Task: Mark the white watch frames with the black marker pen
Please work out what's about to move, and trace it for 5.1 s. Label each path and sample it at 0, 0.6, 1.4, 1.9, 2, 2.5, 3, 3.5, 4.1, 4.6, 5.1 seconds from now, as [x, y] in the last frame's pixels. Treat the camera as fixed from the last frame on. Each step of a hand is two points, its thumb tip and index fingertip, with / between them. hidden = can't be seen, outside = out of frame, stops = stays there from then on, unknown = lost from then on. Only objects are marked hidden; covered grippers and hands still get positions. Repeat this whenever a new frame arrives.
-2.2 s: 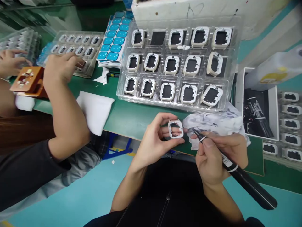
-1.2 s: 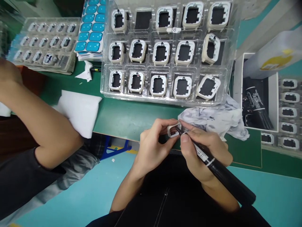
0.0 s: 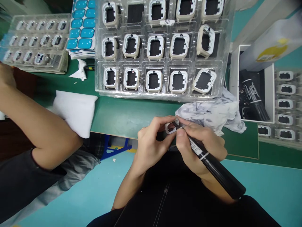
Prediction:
black marker pen: [211, 163] [211, 163] [208, 161] [212, 157] [217, 155] [224, 157] [225, 160] [217, 158] [218, 157] [224, 159] [216, 158]
white watch frame: [172, 127] [171, 127] [172, 126] [171, 128] [172, 128] [172, 129] [147, 98] hidden hidden [135, 9] [135, 9]
white watch frame: [157, 11] [157, 11] [157, 11] [157, 11] [157, 11] [157, 11] [157, 11] [157, 11] outside [172, 126] [174, 126]
left hand: [176, 130]/[174, 120] [177, 132]/[173, 120] [175, 131]/[172, 119] [185, 137]/[172, 120] [184, 136]/[172, 120] [185, 142]/[172, 121] [161, 107]/[149, 85] [148, 7]/outside outside [182, 136]/[173, 115] [181, 133]/[178, 118]
right hand: [178, 129]/[175, 132] [178, 129]/[177, 133] [177, 131]/[176, 135] [179, 129]/[181, 133] [182, 130]/[186, 136] [185, 132]/[191, 136] [194, 133]/[198, 136] [192, 131]/[194, 136] [189, 131]/[195, 133] [190, 133]/[196, 136] [182, 130]/[184, 131]

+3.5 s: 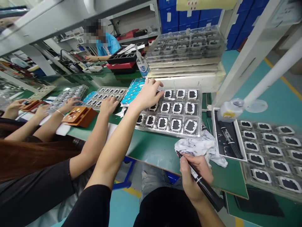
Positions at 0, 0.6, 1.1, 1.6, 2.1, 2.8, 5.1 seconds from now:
black marker pen: [200, 181] [202, 182] [200, 178] [195, 176] [195, 176] [190, 178] [204, 181]
white watch frame: [168, 94] [162, 87] [170, 153] [172, 154] [173, 155] [173, 156] [163, 152]
left hand: [162, 92]/[163, 87] [167, 90]/[164, 84] [176, 161]/[171, 145] [176, 160]/[174, 147] [176, 159]/[175, 148] [175, 160]/[174, 148] [169, 162]/[164, 141]
right hand: [183, 157]/[184, 161] [181, 158]/[185, 160] [180, 158]/[184, 160] [176, 155]/[177, 156] [176, 156]/[177, 156] [174, 156]/[172, 156] [183, 160]/[188, 159]

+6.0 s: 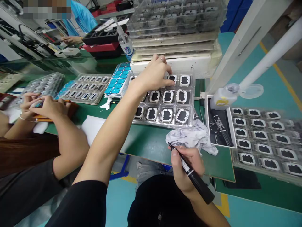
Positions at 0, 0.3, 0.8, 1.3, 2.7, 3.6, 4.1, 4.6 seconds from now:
black marker pen: [191, 173] [191, 172] [194, 173] [183, 169] [182, 170] [184, 170] [184, 168] [190, 167]
white watch frame: [172, 79] [171, 80] [146, 134] [162, 145] stops
left hand: [172, 85]/[169, 77] [175, 82]/[170, 74] [157, 138]/[145, 129] [167, 151]/[163, 140] [167, 151]/[165, 141] [167, 151]/[165, 141] [168, 154]/[165, 140] [171, 154]/[165, 141]
right hand: [173, 151]/[176, 152] [173, 150]/[176, 152] [174, 149]/[179, 152] [164, 150]/[166, 151] [165, 148]/[163, 150] [167, 149]/[165, 149] [166, 148]/[167, 152] [170, 149]/[173, 151]

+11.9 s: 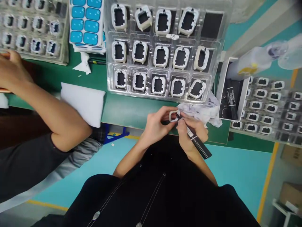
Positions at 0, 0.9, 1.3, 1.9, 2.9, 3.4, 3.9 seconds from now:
black marker pen: [194, 137] [194, 138] [195, 137] [194, 137] [195, 136] [197, 136] [200, 137]
left hand: [178, 120]/[177, 110] [176, 121]/[178, 112] [177, 121]/[178, 112] [177, 121]/[176, 112] [178, 121]/[175, 111] [181, 125]/[175, 111] [182, 127]/[177, 112]
right hand: [180, 121]/[181, 120] [179, 120]/[180, 120] [179, 120]/[180, 120] [180, 119]/[180, 120] [179, 119]/[181, 120] [181, 120]/[183, 121] [184, 121]/[188, 123]

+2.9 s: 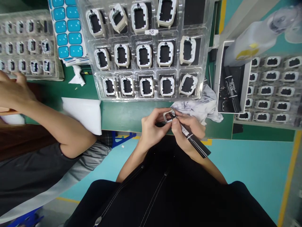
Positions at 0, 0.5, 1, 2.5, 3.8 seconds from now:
black marker pen: [191, 136] [193, 136] [197, 137] [228, 144] [245, 151]
white watch frame: [169, 116] [169, 116] [170, 117] [201, 3] [201, 3]
left hand: [174, 120]/[170, 111] [177, 124]/[170, 110] [179, 126]/[172, 111] [118, 27]/[114, 24] [155, 100]/[157, 110]
right hand: [173, 119]/[174, 120] [175, 120]/[177, 121] [179, 120]/[183, 122] [215, 125]/[216, 126] [246, 131]/[246, 128]

